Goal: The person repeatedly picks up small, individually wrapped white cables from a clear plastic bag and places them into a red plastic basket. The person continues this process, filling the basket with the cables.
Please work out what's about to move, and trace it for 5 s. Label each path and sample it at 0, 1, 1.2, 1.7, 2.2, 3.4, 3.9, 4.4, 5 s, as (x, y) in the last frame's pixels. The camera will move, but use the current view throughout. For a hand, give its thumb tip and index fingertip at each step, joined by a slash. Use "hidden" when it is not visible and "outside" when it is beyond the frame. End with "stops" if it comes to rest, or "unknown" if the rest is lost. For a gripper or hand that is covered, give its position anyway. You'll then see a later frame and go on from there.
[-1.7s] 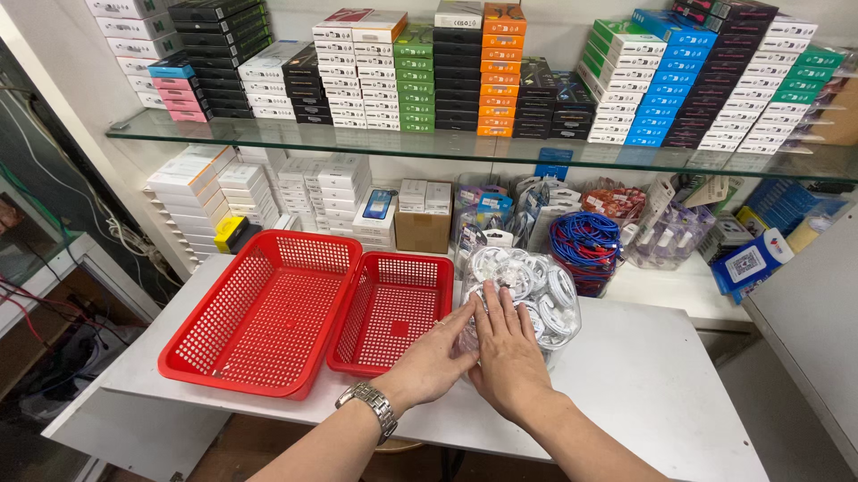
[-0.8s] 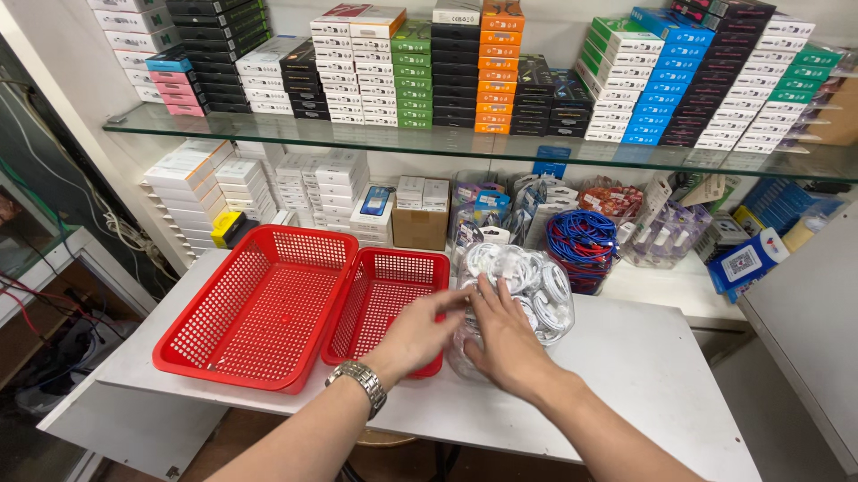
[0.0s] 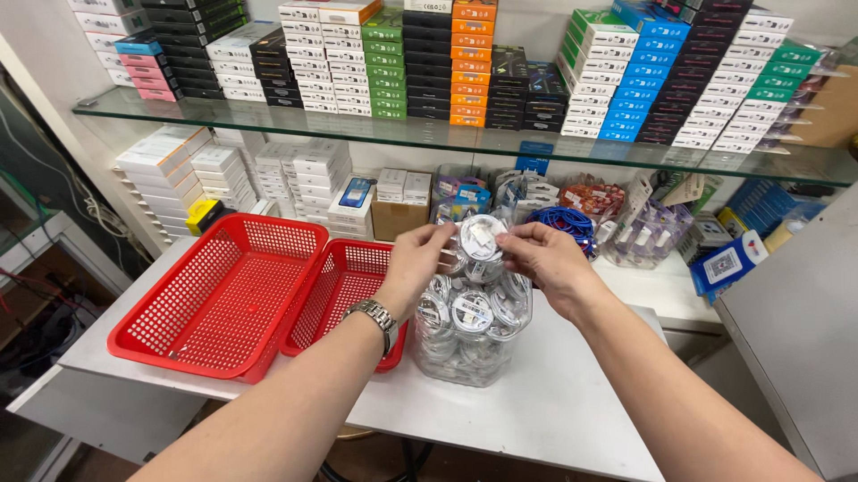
wrapped coiled white cable: (481, 237) (345, 273) (342, 273) (345, 282) (345, 282) hidden hidden hidden hidden
wrapped coiled white cable: hidden (446, 255) (446, 255) (443, 245) (440, 234) (346, 271) (348, 274) stops
left hand: (449, 229)/(459, 238) (327, 285)/(337, 286) (329, 284)/(338, 275) (389, 239)/(400, 241) (425, 242)/(426, 238) (342, 273)/(348, 279) (339, 233)/(331, 224) (474, 238)/(481, 235) (509, 277)/(496, 259)
right hand: (502, 239)/(504, 238) (350, 288)/(351, 275) (345, 297)/(344, 282) (412, 220)/(415, 214) (443, 225)/(452, 217) (350, 290)/(344, 265) (353, 246)/(366, 236) (488, 224)/(484, 217) (516, 284)/(523, 258)

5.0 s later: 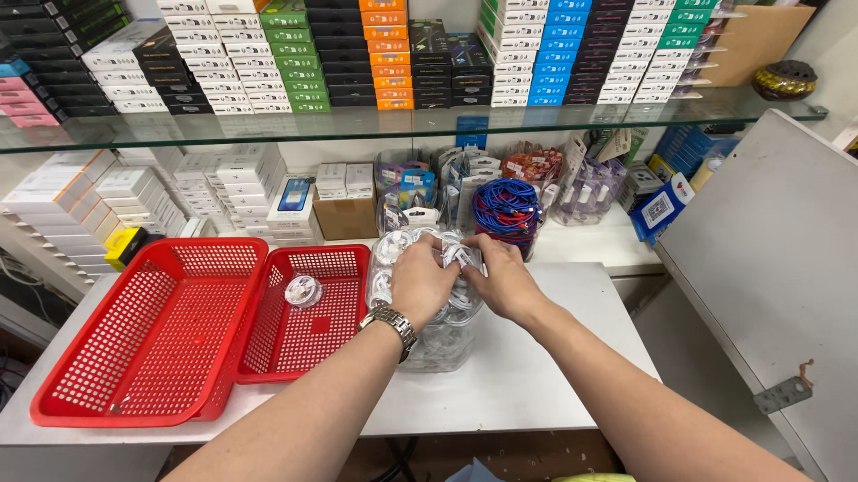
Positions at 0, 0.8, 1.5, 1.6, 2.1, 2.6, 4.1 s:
wrapped coiled white cable: (457, 254) (391, 237) (341, 288) stops
wrapped coiled white cable: hidden hidden (421, 253) (421, 253) (421, 253) hidden (346, 230)
left hand: (457, 266)/(442, 250) (377, 232)/(382, 233) (290, 308)/(296, 288) (296, 310)/(303, 282) (306, 314)/(304, 280) (345, 212)/(347, 198) (321, 237)/(326, 232)
right hand: (465, 272)/(468, 244) (404, 243)/(411, 219) (319, 300)/(318, 293) (321, 305)/(319, 291) (310, 282)/(316, 281) (361, 185)/(348, 200) (363, 232)/(368, 211)

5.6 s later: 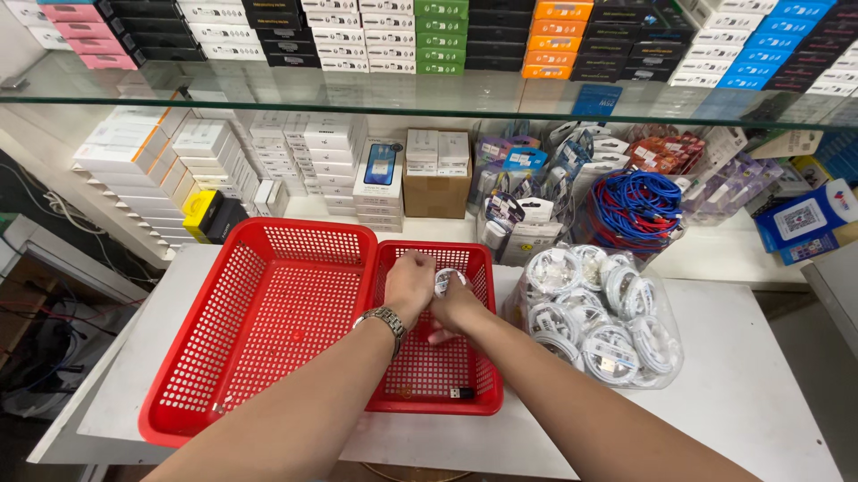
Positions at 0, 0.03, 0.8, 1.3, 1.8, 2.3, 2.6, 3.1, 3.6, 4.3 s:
wrapped coiled white cable: hidden hidden hidden hidden hidden (664, 241) (613, 251) (430, 290) (444, 278) (446, 275)
left hand: (427, 259)/(426, 263) (429, 254)/(429, 258) (641, 271)/(633, 265) (673, 310)/(652, 296) (668, 313)/(646, 295) (675, 267)/(667, 263) (630, 269)/(621, 274) (419, 300)/(412, 292) (435, 282)/(431, 275) (445, 233)/(447, 226)
right hand: (426, 299)/(445, 280) (427, 293)/(446, 272) (682, 264)/(670, 246) (691, 314)/(679, 282) (689, 307)/(681, 281) (749, 264)/(719, 237) (677, 267)/(648, 249) (438, 342)/(439, 301) (431, 321)/(449, 288) (456, 251)/(467, 233)

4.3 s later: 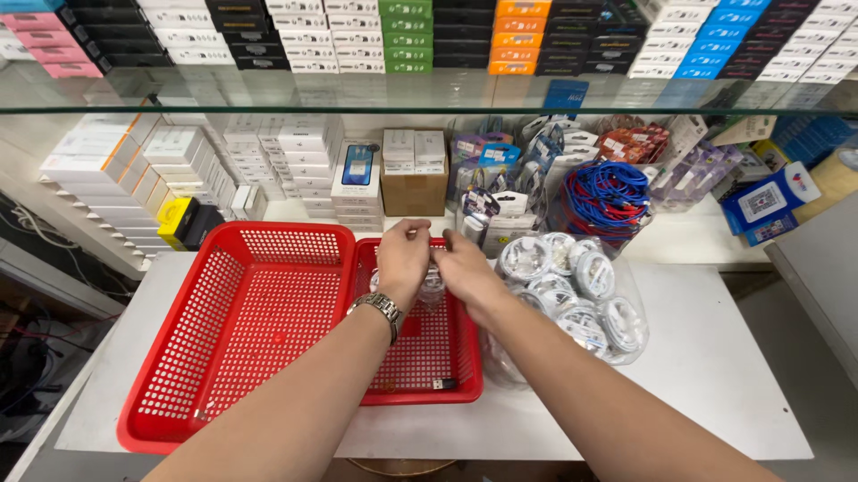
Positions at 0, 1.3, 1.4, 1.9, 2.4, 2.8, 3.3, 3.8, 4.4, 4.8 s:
wrapped coiled white cable: hidden (608, 309) (610, 298) (516, 231) (379, 264) (387, 268) stops
left hand: (422, 229)/(425, 223) (643, 304)/(629, 302) (646, 295)/(635, 291) (523, 247)/(518, 244) (366, 281)/(360, 274) (370, 281)/(365, 277) (382, 285)/(368, 273) (507, 215)/(501, 187) (634, 279)/(620, 265) (647, 284)/(644, 255)
right hand: (434, 246)/(445, 228) (670, 318)/(668, 309) (678, 304)/(670, 301) (587, 251)/(573, 231) (403, 282)/(389, 276) (397, 280)/(391, 278) (392, 272)/(383, 280) (525, 196)/(510, 186) (649, 276)/(636, 256) (651, 286)/(647, 260)

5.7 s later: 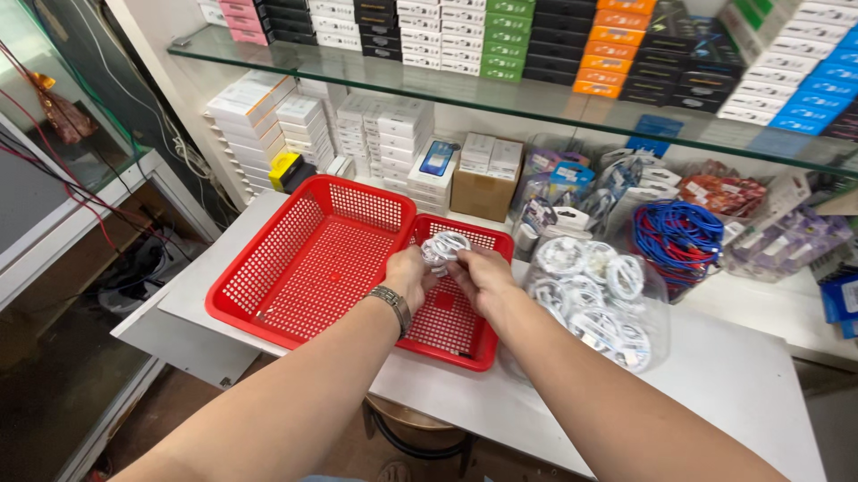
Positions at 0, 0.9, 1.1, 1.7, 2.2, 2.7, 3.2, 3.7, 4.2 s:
wrapped coiled white cable: hidden hidden hidden hidden hidden (647, 284) (599, 246) (478, 237) (455, 252)
left hand: (417, 249)/(430, 250) (428, 255)/(432, 265) (431, 262)/(439, 277) (487, 239)/(504, 239) (631, 285)/(631, 271) (641, 301)/(629, 271) (585, 246)/(579, 237) (466, 236)/(459, 233) (446, 251)/(437, 241)
right hand: (459, 252)/(455, 247) (448, 248)/(464, 240) (455, 272)/(454, 269) (512, 246)/(504, 241) (646, 295)/(655, 258) (669, 309)/(664, 282) (631, 250)/(625, 232) (499, 244)/(506, 222) (441, 273)/(457, 262)

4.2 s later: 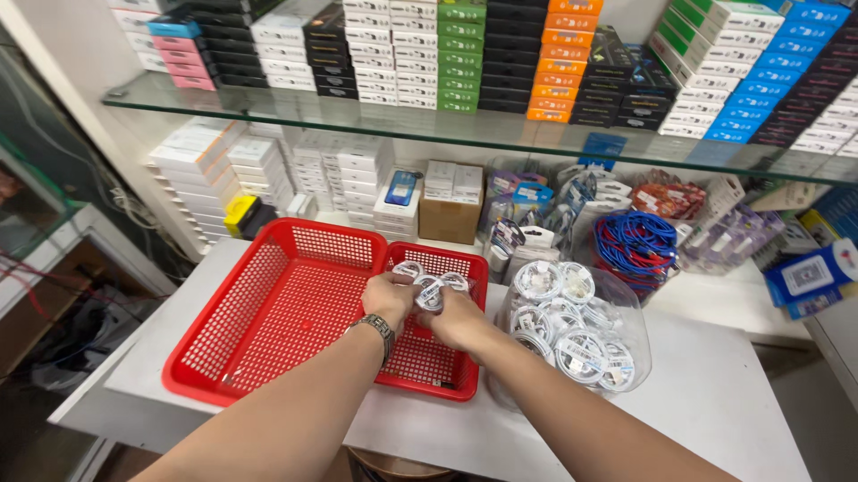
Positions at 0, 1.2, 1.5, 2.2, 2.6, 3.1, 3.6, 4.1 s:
wrapped coiled white cable: (429, 292) (453, 292) stops
wrapped coiled white cable: (581, 355) (581, 355) (581, 355) (581, 355) (581, 355) (558, 289) (424, 269) (411, 274)
left hand: (420, 291)/(409, 281) (451, 243)/(456, 238) (521, 260)/(521, 252) (605, 296)/(597, 283) (593, 300)/(589, 290) (559, 288)/(544, 275) (390, 282)/(402, 282) (392, 277)/(407, 283)
right hand: (417, 317)/(432, 302) (468, 246)/(469, 238) (542, 251)/(538, 244) (647, 308)/(641, 288) (616, 364)/(614, 340) (581, 284)/(579, 278) (437, 272)/(442, 255) (422, 277)/(426, 266)

